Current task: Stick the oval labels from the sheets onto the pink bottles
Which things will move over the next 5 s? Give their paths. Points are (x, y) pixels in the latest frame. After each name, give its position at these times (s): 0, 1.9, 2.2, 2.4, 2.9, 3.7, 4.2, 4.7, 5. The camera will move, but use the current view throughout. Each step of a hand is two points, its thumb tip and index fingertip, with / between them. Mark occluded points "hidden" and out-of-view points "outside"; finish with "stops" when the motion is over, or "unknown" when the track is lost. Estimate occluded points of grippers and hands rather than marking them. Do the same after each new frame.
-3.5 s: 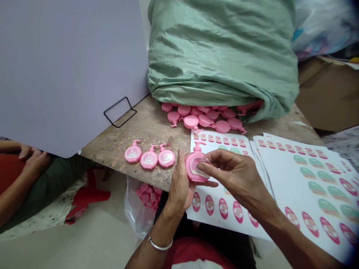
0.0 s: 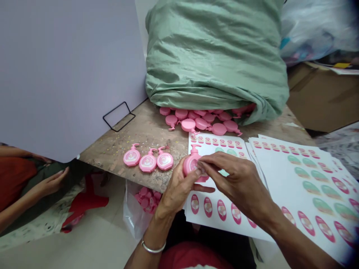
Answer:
pink bottle with label: (194, 166) (141, 162) (138, 152) (139, 154) (132, 196) hidden hidden hidden hidden
plain pink bottle: (188, 125) (188, 125) (188, 125) (188, 125) (188, 125) (189, 123) (177, 145) (173, 179) (171, 181)
black cutter: hidden (221, 162) (221, 162) (221, 162) (221, 162) (225, 154) (250, 167) (240, 227) (247, 220)
sticker sheet: (223, 188) (223, 188) (223, 188) (223, 188) (223, 188) (223, 188) (223, 188) (234, 178) (230, 177)
left hand: (204, 171)/(202, 158) (141, 155)/(142, 156) (138, 146)/(138, 147) (144, 149)/(143, 147) (130, 201)/(131, 194) (184, 136)/(191, 119) (181, 142)/(179, 138) (179, 175)/(177, 171) (177, 176)/(176, 172)

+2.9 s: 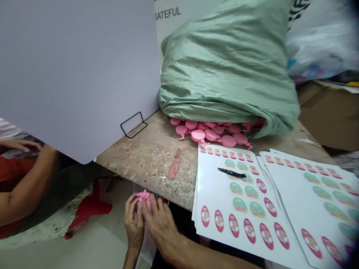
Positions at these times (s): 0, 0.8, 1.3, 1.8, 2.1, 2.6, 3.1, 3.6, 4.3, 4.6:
plain pink bottle: (198, 136) (201, 134) (190, 154) (186, 187) (184, 189) (186, 187) (188, 189) (190, 187) (199, 174) (197, 177)
black cutter: (232, 173) (238, 167) (265, 181) (257, 245) (264, 238) outside outside (336, 224) (278, 195) (252, 172)
sticker sheet: (238, 193) (238, 193) (238, 193) (241, 188) (240, 187) outside outside (352, 218) stops
left hand: (141, 206)/(142, 199) (196, 146)/(203, 130) (193, 152)/(191, 147) (192, 183)/(189, 180) (190, 184)/(188, 181) (192, 185)/(189, 181) (193, 186)/(189, 181) (194, 181)/(191, 176) (203, 169)/(200, 166) (200, 172)/(195, 167)
right hand: (147, 217)/(141, 203) (239, 168)/(238, 165) (257, 181)/(257, 182) (263, 249)/(240, 224) (261, 240)/(248, 236) outside outside (319, 226)/(323, 216) (270, 192)/(276, 191) (254, 171)/(251, 179)

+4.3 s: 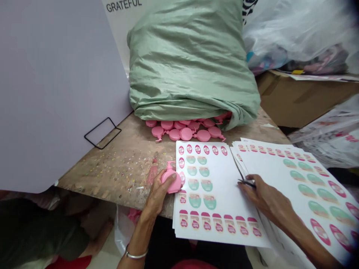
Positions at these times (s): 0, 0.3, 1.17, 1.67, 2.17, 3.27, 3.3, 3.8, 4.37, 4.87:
plain pink bottle: (171, 181) (166, 186) (155, 213) (151, 221) (147, 190) (146, 186) stops
black cutter: (247, 182) (222, 167) (216, 237) (221, 234) hidden (252, 210) (264, 205) (278, 208) (213, 227) (154, 162)
sticker sheet: (213, 189) (213, 189) (211, 188) (210, 188) (295, 150) (217, 192) (222, 185) (225, 175) (210, 198) (206, 195)
stack of sticker sheets: (213, 191) (213, 191) (213, 191) (213, 191) (213, 191) (213, 205) (214, 203) (213, 192) (205, 195) (205, 194)
left hand: (176, 174)/(176, 170) (172, 179)/(169, 172) (161, 205)/(163, 201) (158, 212)/(160, 209) (149, 184)/(147, 183) (187, 239)/(192, 262) (185, 240)/(190, 266) (192, 226)/(194, 226) (191, 251)/(187, 230) (196, 223)/(184, 211)
right hand: (240, 182)/(245, 179) (224, 165)/(223, 173) (221, 242)/(208, 219) (231, 252)/(215, 224) (318, 178)/(317, 176) (246, 214)/(242, 219) (250, 206)/(250, 214) (270, 206)/(255, 204) (210, 228)/(201, 214) (172, 160)/(168, 156)

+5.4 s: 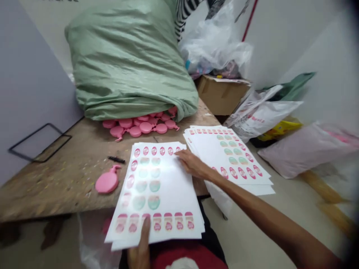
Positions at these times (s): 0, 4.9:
sticker sheet: (223, 152) (232, 157)
stack of sticker sheets: (224, 156) (230, 162)
left hand: (150, 219)/(140, 208) (200, 145)/(196, 145)

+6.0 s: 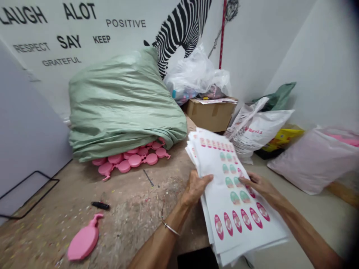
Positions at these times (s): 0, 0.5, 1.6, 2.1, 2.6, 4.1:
sticker sheet: (231, 188) (255, 155) (197, 165) (202, 183) (203, 176) (197, 194)
stack of sticker sheets: (230, 193) (256, 152) (196, 165) (205, 199) (204, 191) (202, 203)
left hand: (215, 175)/(214, 171) (183, 175)/(185, 162) (172, 177)/(171, 168) (186, 186)/(186, 181) (185, 181)/(184, 178) (141, 219)/(148, 208)

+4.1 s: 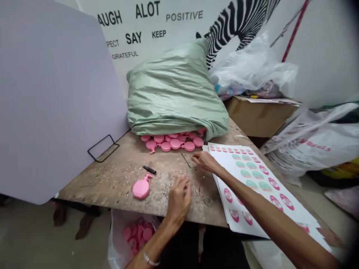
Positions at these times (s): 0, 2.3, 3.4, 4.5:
plain pink bottle: (141, 188) (141, 188) (141, 188) (167, 156)
black cutter: (149, 170) (303, 184) (270, 171) hidden
sticker sheet: (248, 179) (249, 172) (242, 173) (242, 173)
pink bottle with label: hidden hidden (181, 156) (201, 163)
left hand: (188, 185)/(193, 180) (219, 164)/(216, 165) (209, 170)/(212, 170) (159, 152)/(170, 157)
right hand: (192, 158)/(193, 158) (296, 183)/(297, 189) (267, 171)/(265, 170) (198, 162)/(202, 164)

